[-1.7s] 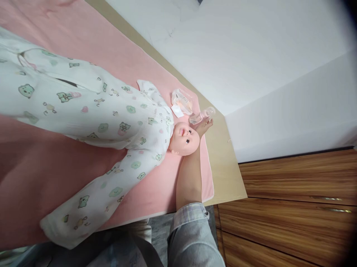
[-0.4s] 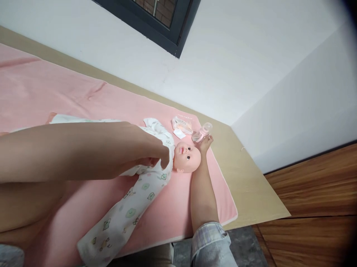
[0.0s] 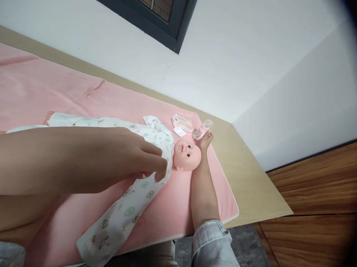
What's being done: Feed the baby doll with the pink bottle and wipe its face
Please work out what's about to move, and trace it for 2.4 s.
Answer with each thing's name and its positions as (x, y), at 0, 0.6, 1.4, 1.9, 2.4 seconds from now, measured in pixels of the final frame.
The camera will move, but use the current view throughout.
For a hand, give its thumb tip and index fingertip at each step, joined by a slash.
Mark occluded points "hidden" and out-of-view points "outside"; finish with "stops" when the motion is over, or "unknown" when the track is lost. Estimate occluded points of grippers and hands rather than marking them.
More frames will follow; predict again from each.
pink baby bottle: (201, 131) (201, 131) (202, 130) (202, 130) (209, 119)
clear bottle cap: (208, 125) (208, 125) (208, 125) (208, 125) (217, 115)
left hand: (134, 162)/(141, 173) (119, 191)/(122, 210) (109, 188)/(107, 201) unknown

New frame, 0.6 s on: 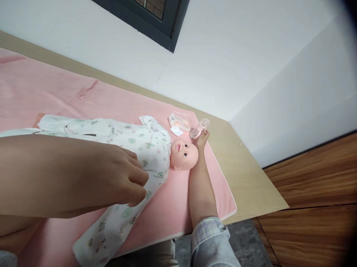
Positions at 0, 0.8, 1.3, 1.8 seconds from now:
pink baby bottle: (198, 130) (198, 129) (199, 129) (205, 118)
clear bottle cap: (204, 123) (204, 123) (205, 124) (213, 113)
left hand: (114, 193)/(117, 212) (104, 191)/(102, 203) unknown

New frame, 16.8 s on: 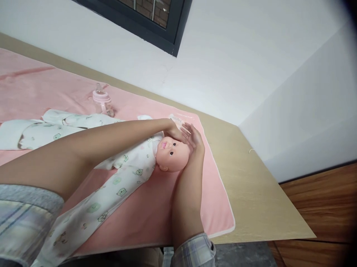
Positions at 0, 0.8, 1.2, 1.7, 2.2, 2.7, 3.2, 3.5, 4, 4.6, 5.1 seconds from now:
white tissue: hidden (173, 131) (178, 131) (163, 124) (153, 131) (156, 137) (159, 137) (155, 138) (154, 141) (156, 145) (161, 139)
right hand: (191, 124)/(186, 124) (177, 135)/(176, 134) (183, 134)/(182, 130) (169, 127)/(167, 124) (178, 116)/(173, 113) (178, 131)/(178, 131) stops

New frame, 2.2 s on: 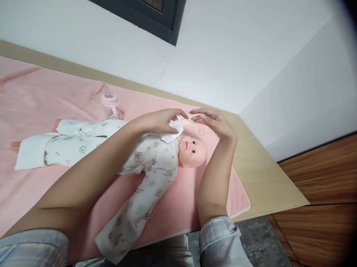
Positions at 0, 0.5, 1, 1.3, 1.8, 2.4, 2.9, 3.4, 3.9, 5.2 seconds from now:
white tissue: (173, 131) (175, 137) (179, 137) (176, 139) (176, 141) (178, 145) (182, 139) (182, 139) (179, 140) (182, 133)
left hand: (178, 131)/(187, 119) (180, 136)/(185, 132) (184, 138)/(184, 139) (181, 139)/(179, 142) (181, 143)/(180, 145) (183, 146)/(184, 148) (186, 140)/(189, 141) (186, 141)/(190, 143) (183, 143)/(187, 145) (183, 137)/(187, 138)
right hand: (201, 116)/(192, 112) (190, 127)/(189, 127) stops

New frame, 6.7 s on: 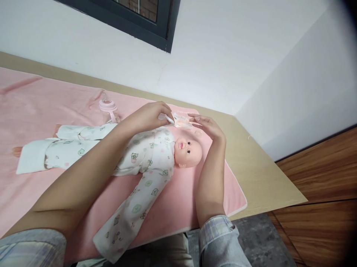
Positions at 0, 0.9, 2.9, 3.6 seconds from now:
pink baby bottle: (109, 108) (109, 108) (128, 97) (169, 112)
white tissue: (168, 119) (191, 121) (184, 119) hidden
left hand: (171, 122)/(173, 123) (122, 81)/(122, 81) (134, 102)/(127, 81) (170, 121)/(175, 99)

